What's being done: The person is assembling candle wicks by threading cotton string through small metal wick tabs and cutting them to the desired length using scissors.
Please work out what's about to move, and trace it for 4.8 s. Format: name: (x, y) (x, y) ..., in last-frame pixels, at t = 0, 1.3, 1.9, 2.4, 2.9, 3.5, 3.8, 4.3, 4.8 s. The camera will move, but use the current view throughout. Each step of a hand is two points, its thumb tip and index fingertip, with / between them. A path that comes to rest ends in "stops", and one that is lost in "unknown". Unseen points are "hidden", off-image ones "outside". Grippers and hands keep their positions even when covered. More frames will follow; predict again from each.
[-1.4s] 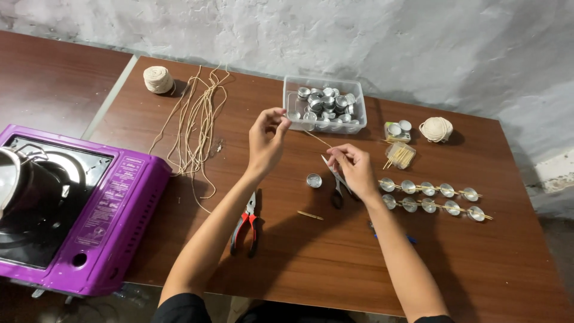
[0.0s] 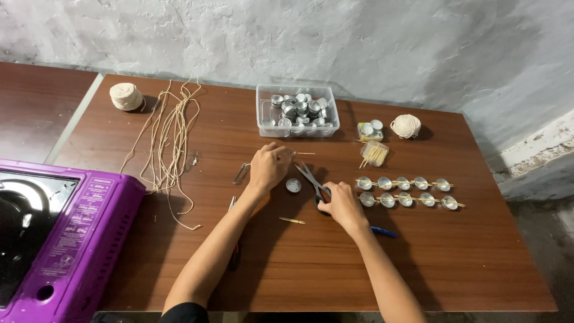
black-handled scissors: (316, 184) (327, 173) (318, 175) (316, 178) stops
left hand: (292, 155)/(289, 154) (291, 145)/(291, 143) (301, 158)/(301, 153) (297, 169)/(294, 165) (301, 164)/(301, 161) stops
right hand: (319, 203)/(324, 189) (323, 181)/(320, 179) (315, 185)/(310, 181) (310, 192)/(307, 186) stops

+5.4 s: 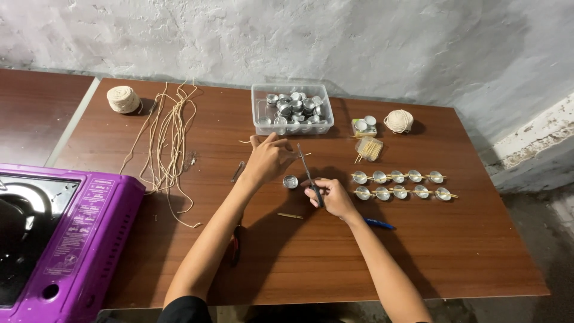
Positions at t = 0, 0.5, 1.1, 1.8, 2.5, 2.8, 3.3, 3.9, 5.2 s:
black-handled scissors: (310, 178) (310, 178) (310, 179) (310, 179) (309, 179) (307, 179) (306, 179) (305, 180) (324, 170)
length of cotton string: (274, 149) (274, 149) (274, 148) (275, 148) (276, 151) (274, 150) (269, 150) (265, 149) (225, 147)
short cotton wick piece: hidden hidden hidden hidden hidden hidden (301, 160) (301, 160) (246, 134)
left hand: (293, 160)/(293, 161) (292, 161)/(293, 162) (292, 163)/(292, 164) (292, 162)/(292, 162) (292, 164)/(290, 167) (290, 165)/(291, 166) (288, 165)/(289, 166) (287, 166)/(291, 164) (251, 143)/(250, 141)
right hand: (305, 192)/(302, 186) (305, 192)/(302, 187) (304, 193)/(302, 188) (305, 193)/(301, 187) (304, 193)/(307, 200) (306, 195)/(304, 198) (304, 197)/(303, 195) (302, 196)/(301, 197) (325, 190)/(332, 171)

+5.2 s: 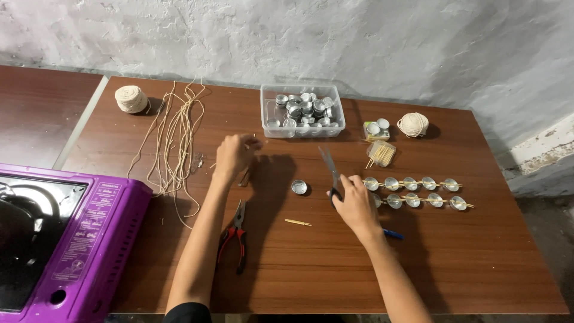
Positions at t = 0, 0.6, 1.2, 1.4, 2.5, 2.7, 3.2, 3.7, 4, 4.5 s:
pair of wooden toothpicks: (298, 223) (298, 223) (298, 223) (298, 223) (296, 189) (295, 183) (303, 187) (305, 189) (310, 194) (317, 195)
left hand: (259, 146)/(258, 144) (251, 145)/(247, 139) (256, 136)/(250, 133) (285, 152)/(287, 151) (306, 210)/(303, 203) (297, 180)/(296, 174) (302, 183)/(302, 180) (303, 184)/(305, 184) (304, 186)/(307, 187) (312, 189)/(312, 192)
right hand: (335, 197)/(342, 177) (333, 196)/(339, 187) (333, 189)/(337, 176) (320, 185)/(320, 175) (330, 188)/(326, 190) (320, 194)/(317, 196) (311, 200)/(310, 199) (313, 198)/(312, 198) (314, 200)/(313, 200) (314, 198)/(316, 195)

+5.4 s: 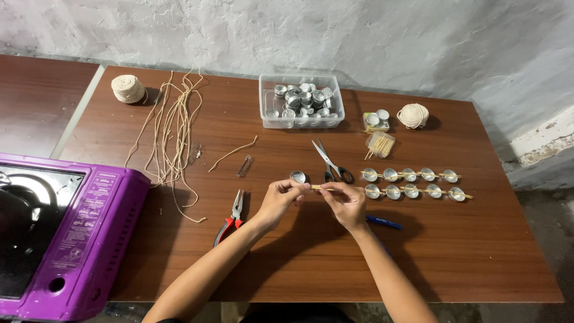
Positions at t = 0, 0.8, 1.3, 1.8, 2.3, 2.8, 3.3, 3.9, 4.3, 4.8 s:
short cotton wick piece: (315, 187) (315, 182) (316, 183) (317, 184) (314, 186) (314, 188) (313, 185) (311, 184) (301, 176) (298, 177)
pair of wooden toothpicks: (315, 187) (313, 183) (314, 183) (314, 184) (313, 185) (311, 187) (311, 184) (308, 183) (300, 175) (298, 175)
left hand: (310, 187)/(309, 191) (308, 181)/(309, 184) (309, 183)/(308, 186) (308, 183)/(307, 185) (308, 184)/(307, 188) (309, 185)/(308, 193) (310, 184)/(309, 187) (309, 183)/(307, 186) (296, 176)/(294, 180) (292, 176)/(290, 179)
right hand: (318, 190)/(319, 188) (313, 185)/(314, 182) (314, 188)/(316, 182) (318, 185)/(318, 182) (315, 185)/(314, 182) (315, 184)/(313, 183) (318, 186)/(315, 181) (315, 183)/(311, 181) (307, 175)/(304, 175) (305, 172)/(303, 174)

